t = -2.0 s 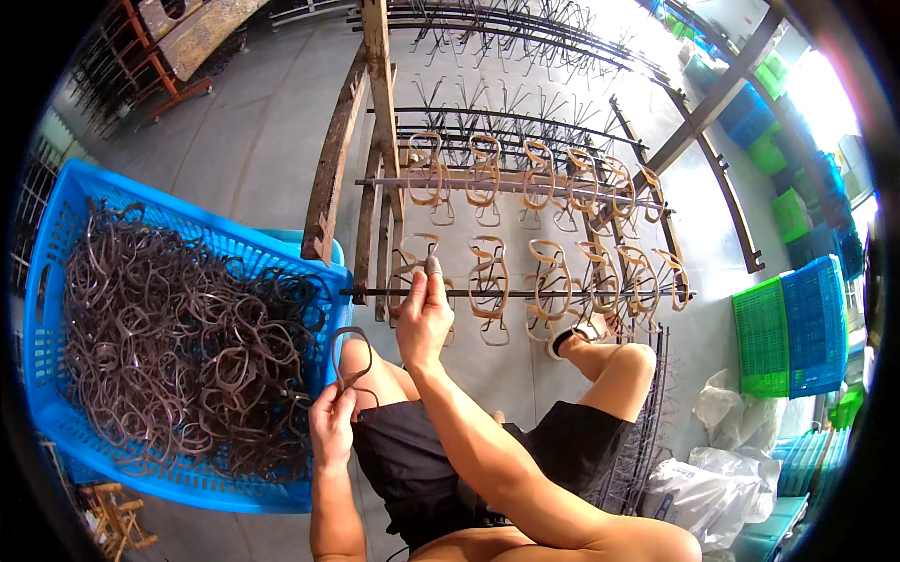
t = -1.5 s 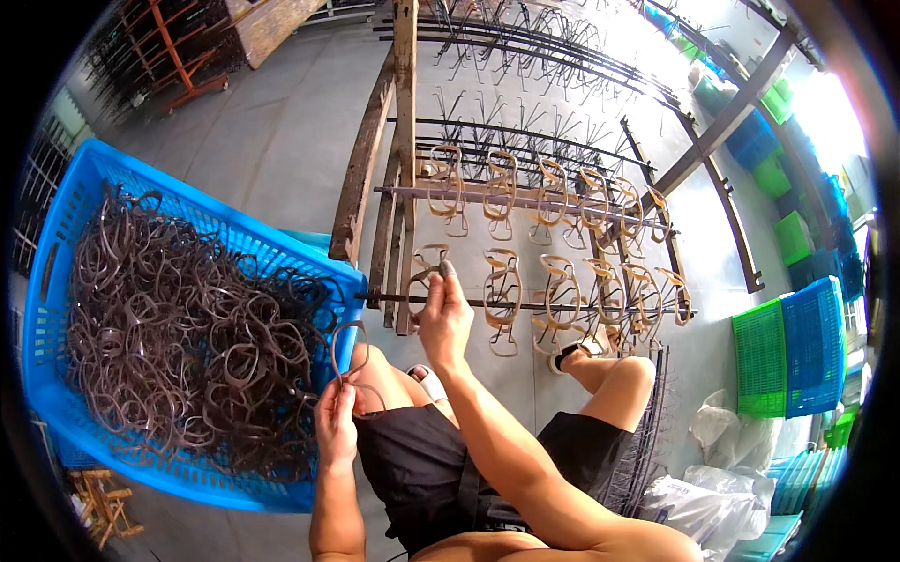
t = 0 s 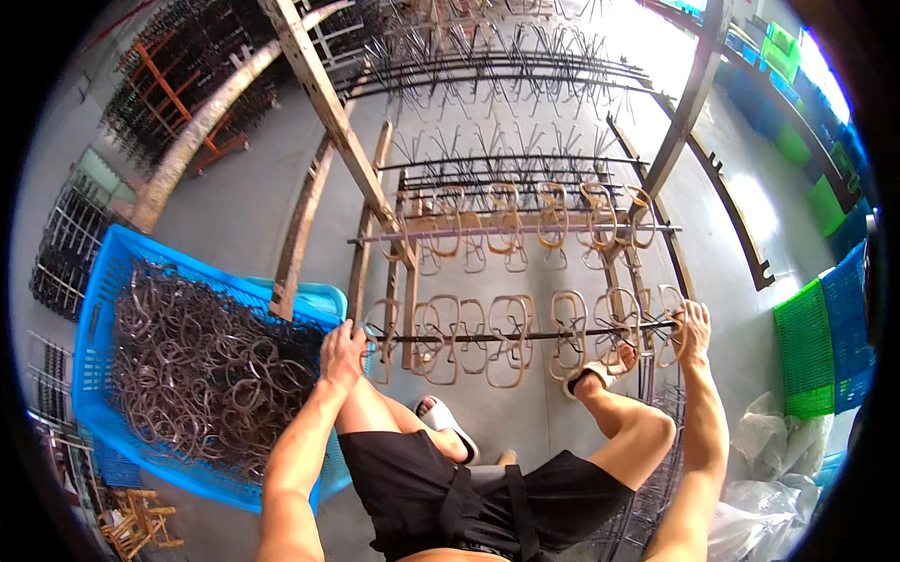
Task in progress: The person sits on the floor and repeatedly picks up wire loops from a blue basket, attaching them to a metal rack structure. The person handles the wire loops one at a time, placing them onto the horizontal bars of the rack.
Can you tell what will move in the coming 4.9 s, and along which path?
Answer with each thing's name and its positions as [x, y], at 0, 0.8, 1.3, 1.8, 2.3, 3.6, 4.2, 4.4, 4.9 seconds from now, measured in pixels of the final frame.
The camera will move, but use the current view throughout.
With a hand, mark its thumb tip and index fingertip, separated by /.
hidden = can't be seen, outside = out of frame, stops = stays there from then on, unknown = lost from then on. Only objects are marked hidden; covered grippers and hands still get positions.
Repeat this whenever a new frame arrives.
black hooked metal rod: [513, 336] [526, 156] [508, 157] [521, 145] stops
left hand: [361, 343]/[360, 329] [327, 173]/[327, 157] [290, 182]/[289, 180] unknown
right hand: [676, 329]/[677, 311] [733, 181]/[724, 165] [688, 165]/[685, 151] unknown

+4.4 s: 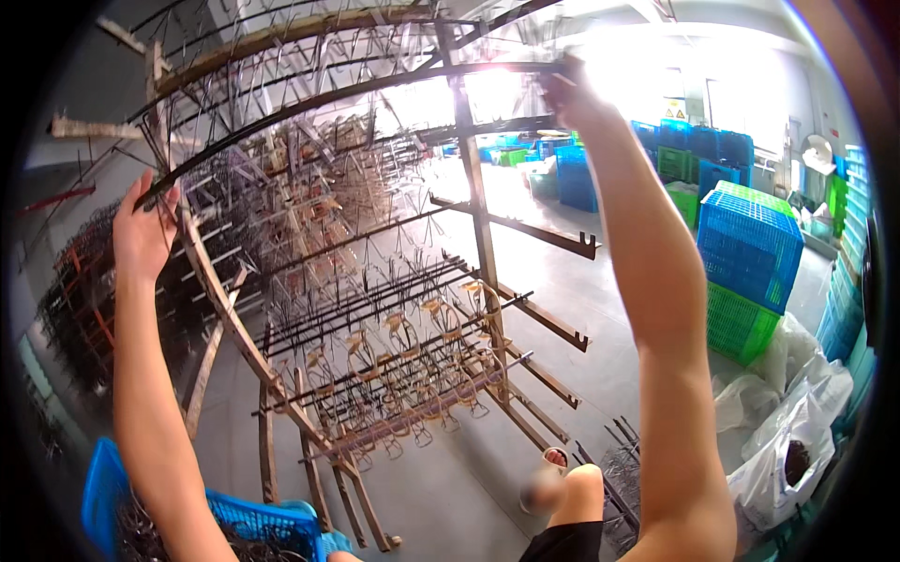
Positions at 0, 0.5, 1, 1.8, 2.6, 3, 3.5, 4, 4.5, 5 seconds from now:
purple hooked metal rod: [352, 91] [479, 397] [470, 487] [442, 451] [445, 455] [442, 454] [455, 461] [465, 499] [446, 476] [443, 467]
black hooked metal rod: [347, 91] [481, 399] [476, 500] [452, 460] [457, 464] [449, 467] [456, 482] [465, 509] [458, 479] [459, 490]
left hand: [139, 187]/[152, 176] [322, 404]/[322, 369] [368, 515]/[373, 514] [326, 498]/[331, 497] [330, 505]/[339, 508] [324, 502]/[331, 507] [337, 506]/[342, 513] [372, 523]/[376, 527] [352, 511]/[358, 517] [347, 518]/[352, 526]
right hand: [536, 80]/[534, 82] [738, 280]/[729, 274] [602, 415]/[597, 416] [538, 390]/[531, 392] [547, 394]/[546, 398] [543, 393]/[538, 398] [591, 393]/[579, 395] [583, 437]/[575, 441] [535, 422]/[532, 426] [542, 426]/[539, 433]

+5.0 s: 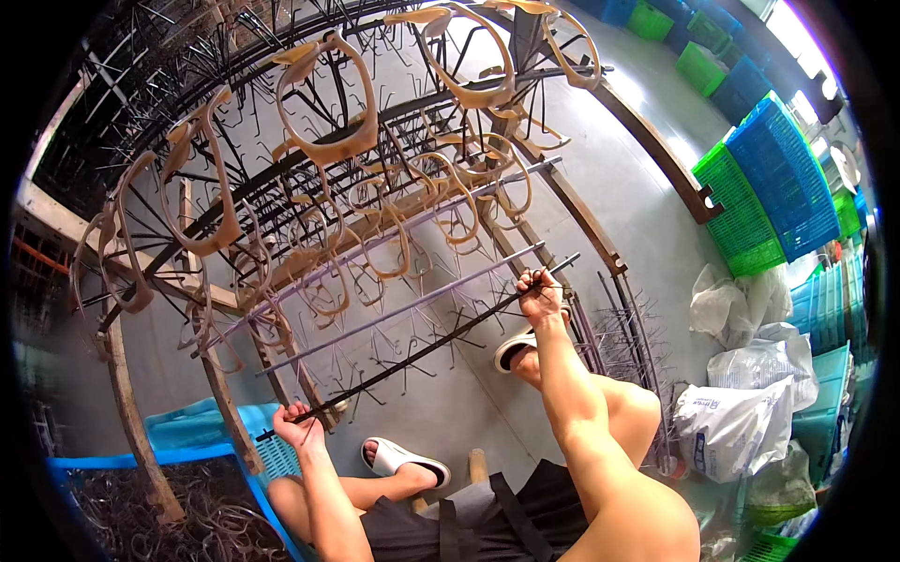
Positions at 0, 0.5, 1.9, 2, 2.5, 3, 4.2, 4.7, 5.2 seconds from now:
black hooked metal rod: [422, 351] [424, 344] [429, 356] [422, 341] [429, 330] stops
brown eyeglass frame: hidden hidden [232, 519] [232, 519] [232, 519] [360, 558] [603, 271] [579, 274] [581, 273]
left hand: [277, 400]/[285, 413] [274, 406]/[283, 415] [272, 432]/[289, 440] [263, 421]/[279, 429] [289, 502]/[269, 508] [319, 560]/[323, 554] [249, 519]/[248, 520] [260, 549]/[258, 549] [232, 544]/[232, 541]
right hand: [540, 262]/[536, 273] [538, 265]/[534, 272] [604, 239]/[602, 246] [593, 234]/[586, 241] [558, 356]/[561, 342] [363, 554]/[351, 547] [620, 254]/[611, 259] [598, 265]/[585, 261] [600, 260]/[587, 257]

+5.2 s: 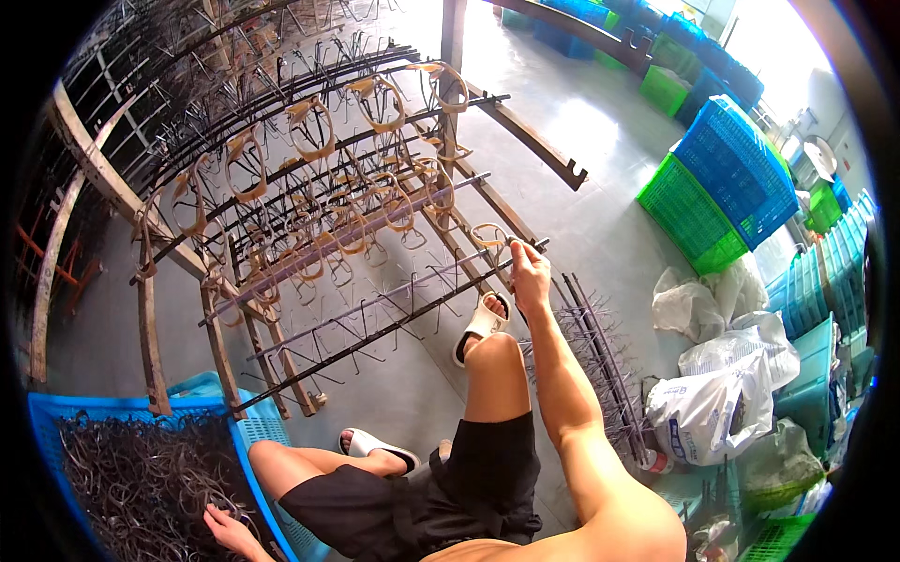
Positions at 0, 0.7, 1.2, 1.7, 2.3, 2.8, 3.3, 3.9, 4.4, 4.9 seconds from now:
brown eyeglass frame: [496, 250] [503, 248] [516, 250] [515, 242] [499, 249] [505, 244] stops
brown eyeglass frame: hidden hidden hidden hidden hidden hidden [221, 497] [451, 309] [465, 270] [461, 268]
left hand: [208, 506]/[209, 508] [210, 499]/[214, 501] [203, 512]/[206, 506] [209, 511]/[210, 508] [210, 504]/[211, 502] [215, 506]/[216, 501] [220, 515]/[221, 505] [223, 509]/[208, 501] [211, 502]/[221, 504] [242, 503]/[223, 480]
right hand: [517, 243]/[507, 243] [522, 238]/[513, 239] [537, 239]/[528, 242] [538, 239]/[529, 240] [519, 245]/[510, 246] [528, 234]/[519, 234] [304, 442]/[290, 436] [464, 313]/[454, 316] [486, 258]/[477, 261] [480, 258]/[472, 260]

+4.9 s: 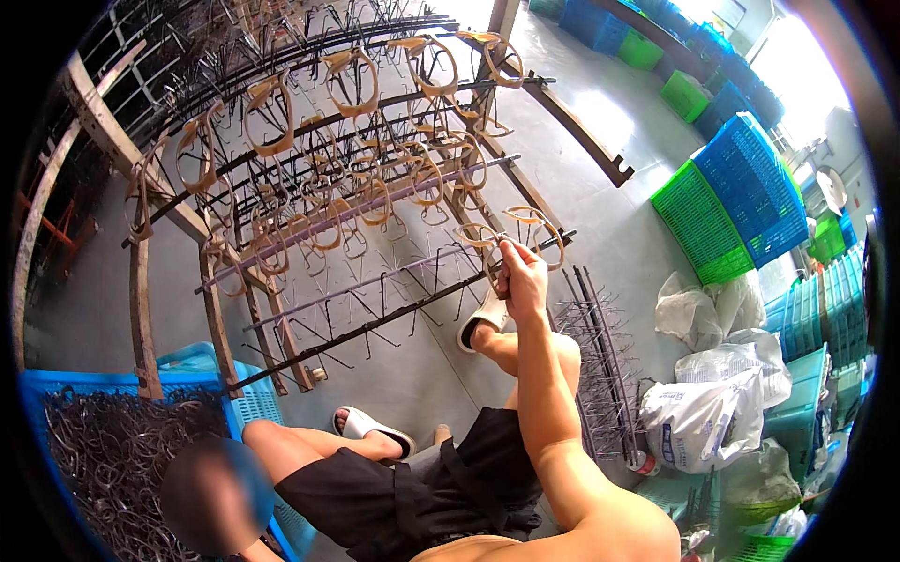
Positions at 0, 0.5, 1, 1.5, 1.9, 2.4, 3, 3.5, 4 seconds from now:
brown eyeglass frame: hidden hidden [216, 459] [323, 418] [478, 268] [475, 278] [443, 276] [441, 275] [420, 287]
left hand: [231, 484]/[212, 459] [216, 471]/[208, 462] [206, 471]/[208, 464] [351, 461]/[348, 451] [237, 488]/[219, 485] [234, 487]/[214, 473] [238, 489]/[227, 478] [235, 489]/[220, 482] [235, 480]/[222, 475]
right hand: [506, 244]/[498, 245] [489, 250]/[482, 253] [503, 240]/[493, 242] [365, 420]/[355, 402] [493, 269]/[486, 273] [476, 274]/[470, 272] [467, 266]/[454, 273] [462, 264]/[451, 268] [436, 275]/[431, 268]

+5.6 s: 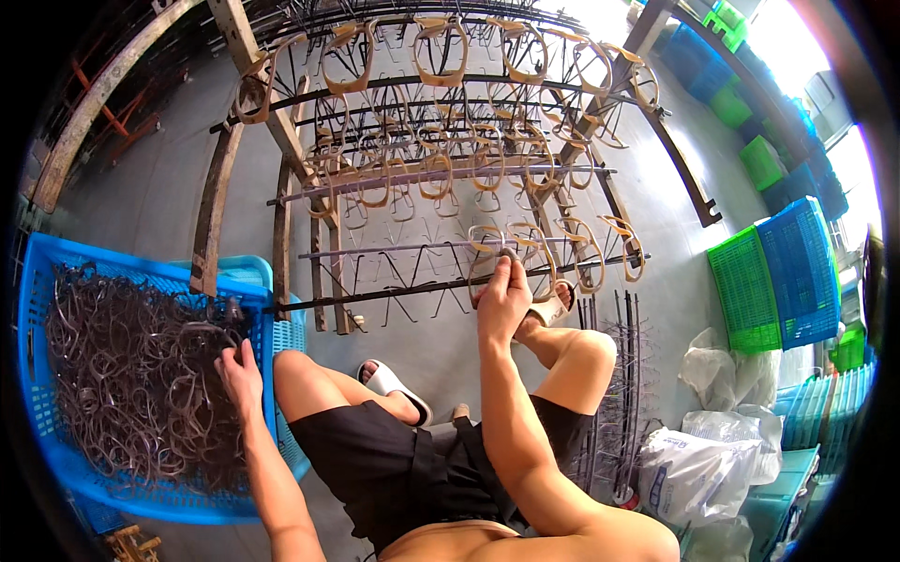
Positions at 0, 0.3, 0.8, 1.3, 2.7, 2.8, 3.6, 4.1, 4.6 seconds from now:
brown eyeglass frame: hidden hidden hidden [208, 382] [382, 311] [431, 280] [419, 275] [417, 273] [406, 276]
brown eyeglass frame: hidden hidden hidden hidden hidden hidden [244, 397] [263, 403] [233, 388]
left hand: [244, 342]/[238, 356] [225, 360]/[226, 367] [228, 364]/[234, 363] [228, 375]/[237, 374] [304, 403]/[299, 396] [274, 386]/[242, 383] [251, 407]/[234, 400] [255, 400]/[257, 398] [235, 409]/[237, 405]
right hand: [504, 260]/[493, 265] [503, 257]/[489, 263] [489, 255]/[480, 270] [493, 260]/[484, 262] [402, 345]/[400, 324] [452, 307]/[458, 285] [442, 273]/[430, 288] [431, 276]/[420, 281] [417, 276]/[414, 272]

